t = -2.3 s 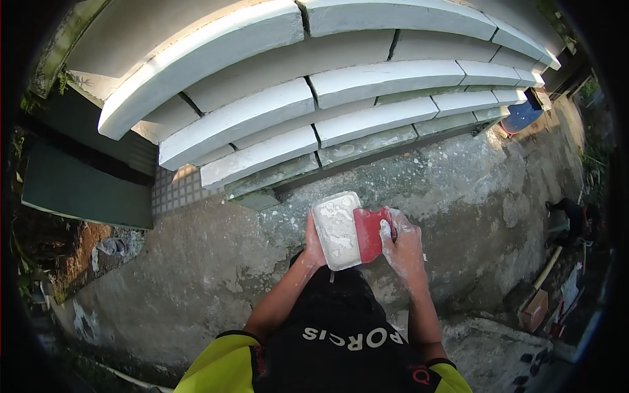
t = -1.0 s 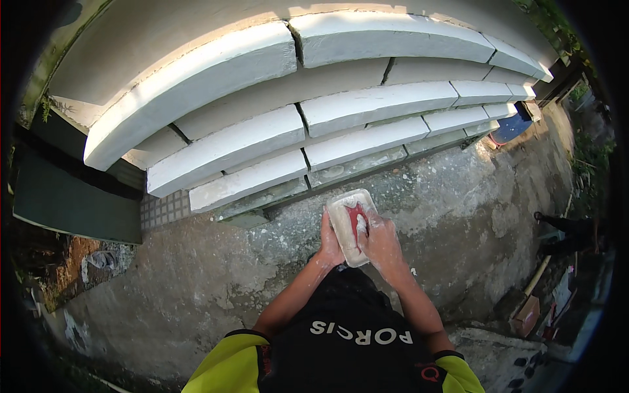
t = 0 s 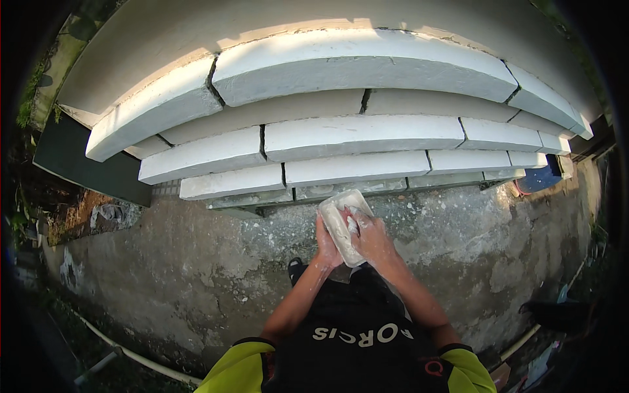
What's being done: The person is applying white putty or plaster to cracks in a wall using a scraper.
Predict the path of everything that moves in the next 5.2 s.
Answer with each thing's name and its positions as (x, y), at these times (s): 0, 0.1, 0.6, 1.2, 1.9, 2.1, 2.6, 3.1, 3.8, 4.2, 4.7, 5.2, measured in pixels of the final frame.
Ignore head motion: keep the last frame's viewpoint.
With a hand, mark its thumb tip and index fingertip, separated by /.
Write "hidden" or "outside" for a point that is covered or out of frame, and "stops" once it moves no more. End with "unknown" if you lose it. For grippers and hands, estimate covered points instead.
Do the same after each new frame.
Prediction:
rectangular plastic tub of white putty: (348, 227) (350, 227) (337, 226) (338, 235) (340, 226) (339, 224) (340, 224) (344, 225) (349, 229) (350, 228) (351, 228) (355, 232)
red plastic scraper: (350, 223) (363, 216) (339, 224) (342, 224) (346, 219) (347, 217) (360, 217) (339, 224) (343, 225) (348, 225) (365, 222) (382, 222)
left hand: (315, 212)/(351, 205) (316, 211)/(352, 202) (307, 209)/(342, 203) (310, 210)/(345, 209) (312, 206)/(345, 203) (311, 203)/(343, 201) (313, 201)/(348, 199) (313, 205)/(345, 203) (317, 209)/(348, 207) (320, 208)/(352, 207) (323, 206)/(357, 205) (328, 208)/(363, 208)
right hand: (353, 228)/(352, 210) (366, 224)/(366, 207) (345, 229)/(347, 214) (345, 230)/(347, 210) (349, 226)/(354, 205) (348, 224)/(352, 211) (361, 223)/(365, 208) (341, 232)/(345, 213) (345, 237)/(347, 218) (352, 234)/(354, 214) (365, 231)/(369, 214) (382, 228)/(387, 208)

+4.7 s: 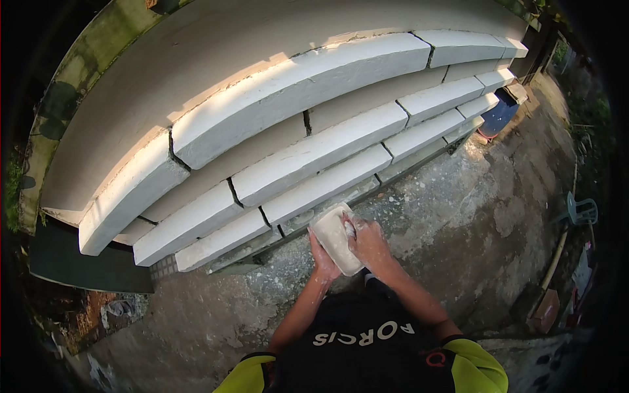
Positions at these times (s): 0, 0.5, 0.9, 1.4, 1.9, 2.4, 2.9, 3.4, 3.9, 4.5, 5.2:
red plastic scraper: (348, 227) (363, 221) (344, 233) (336, 239) (341, 234) (350, 229) (359, 225) (365, 223) (362, 227) (364, 223) (353, 222)
right hand: (351, 235)/(349, 219) (365, 226)/(363, 207) (350, 240)/(347, 224) (344, 244)/(341, 228) (345, 242)/(342, 226) (354, 235)/(354, 220) (362, 229)/(360, 213) (367, 228)/(365, 211) (364, 228)/(361, 212) (366, 227)/(365, 213) (357, 227)/(355, 213)

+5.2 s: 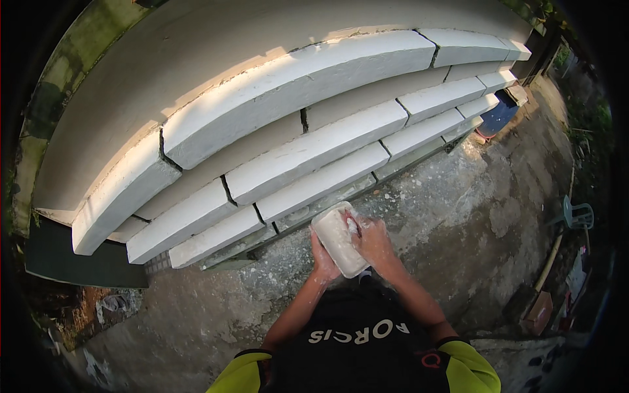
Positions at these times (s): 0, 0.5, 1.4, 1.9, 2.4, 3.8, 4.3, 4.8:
red plastic scraper: (350, 224) (357, 222) (333, 242) (342, 237) (347, 235) (354, 230) (338, 246) (345, 239)
left hand: (309, 227)/(340, 215) (311, 228)/(340, 214) (305, 237)/(331, 222) (303, 239)/(331, 223) (305, 241)/(334, 223) stops
right hand: (353, 229)/(352, 215) (362, 232)/(359, 213) (339, 252)/(334, 229) (346, 247)/(344, 225) (352, 242)/(349, 221) (356, 240)/(353, 217) (345, 255)/(340, 237) (349, 246)/(349, 227)

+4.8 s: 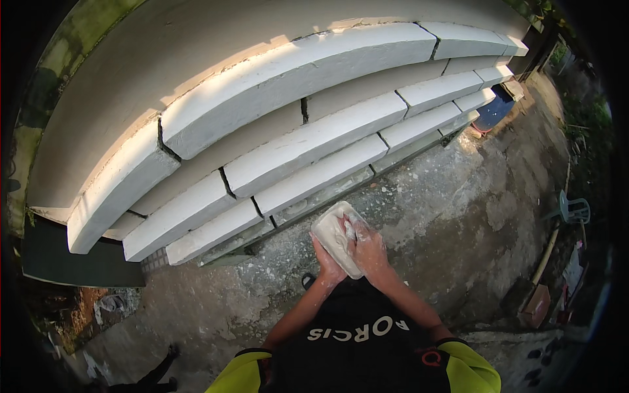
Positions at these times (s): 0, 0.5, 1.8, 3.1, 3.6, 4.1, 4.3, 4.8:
red plastic scraper: (347, 230) (347, 230) (338, 237) (338, 234) (344, 235) (337, 239) (359, 227) (347, 233)
right hand: (351, 237)/(351, 218) (351, 239)/(350, 222) (345, 243)/(343, 230) (344, 240)/(342, 222) (351, 239)/(349, 221) (347, 245)/(342, 229) (362, 233)/(359, 217) (354, 236)/(351, 222)

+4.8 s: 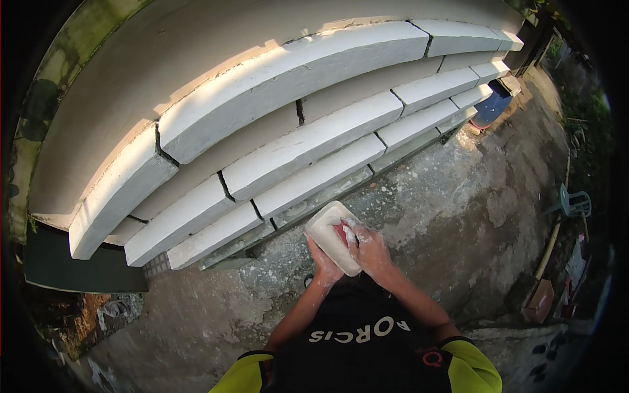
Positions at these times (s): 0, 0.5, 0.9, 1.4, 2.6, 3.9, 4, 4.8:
red plastic scraper: (345, 233) (338, 239) (347, 232) (361, 222) (365, 228) (345, 236) (349, 231) (353, 224)
right hand: (352, 236)/(349, 222) (347, 244)/(343, 229) (351, 238)/(348, 224) (364, 228)/(363, 212) (366, 230)/(366, 217) (353, 234)/(349, 221) (354, 235)/(351, 222) (357, 224)/(355, 210)

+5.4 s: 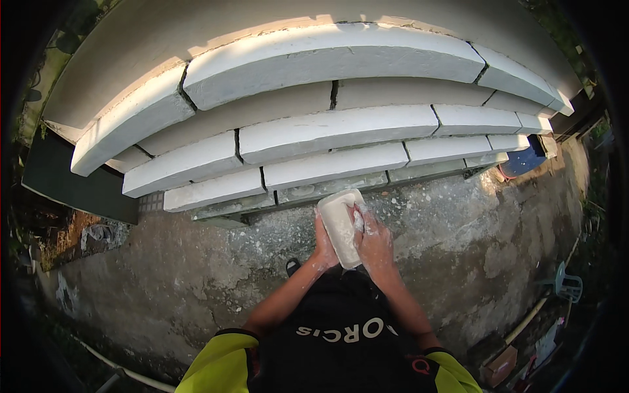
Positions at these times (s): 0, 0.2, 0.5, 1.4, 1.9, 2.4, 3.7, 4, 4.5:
rectangular plastic tub of white putty: (344, 228) (350, 226) (355, 228) (358, 222) (338, 229) (320, 234) (325, 227) (326, 226) (331, 231)
red plastic scraper: (355, 218) (347, 223) (370, 213) (363, 219) (346, 224) (333, 229) (320, 226) (347, 215) (347, 223)
left hand: (315, 209)/(350, 204) (318, 211)/(351, 204) (325, 213)/(356, 202) (325, 213)/(353, 203) (304, 218)/(336, 209) (290, 219)/(324, 212) (294, 213)/(324, 206) (293, 211)/(329, 202) (301, 214)/(332, 206)
right hand: (358, 225)/(359, 208) (353, 228)/(353, 210) (371, 218)/(371, 199) (368, 228)/(367, 206) (347, 233)/(346, 214) (337, 239)/(337, 219) (328, 232)/(327, 218) (352, 221)/(351, 205) (355, 219)/(355, 202)

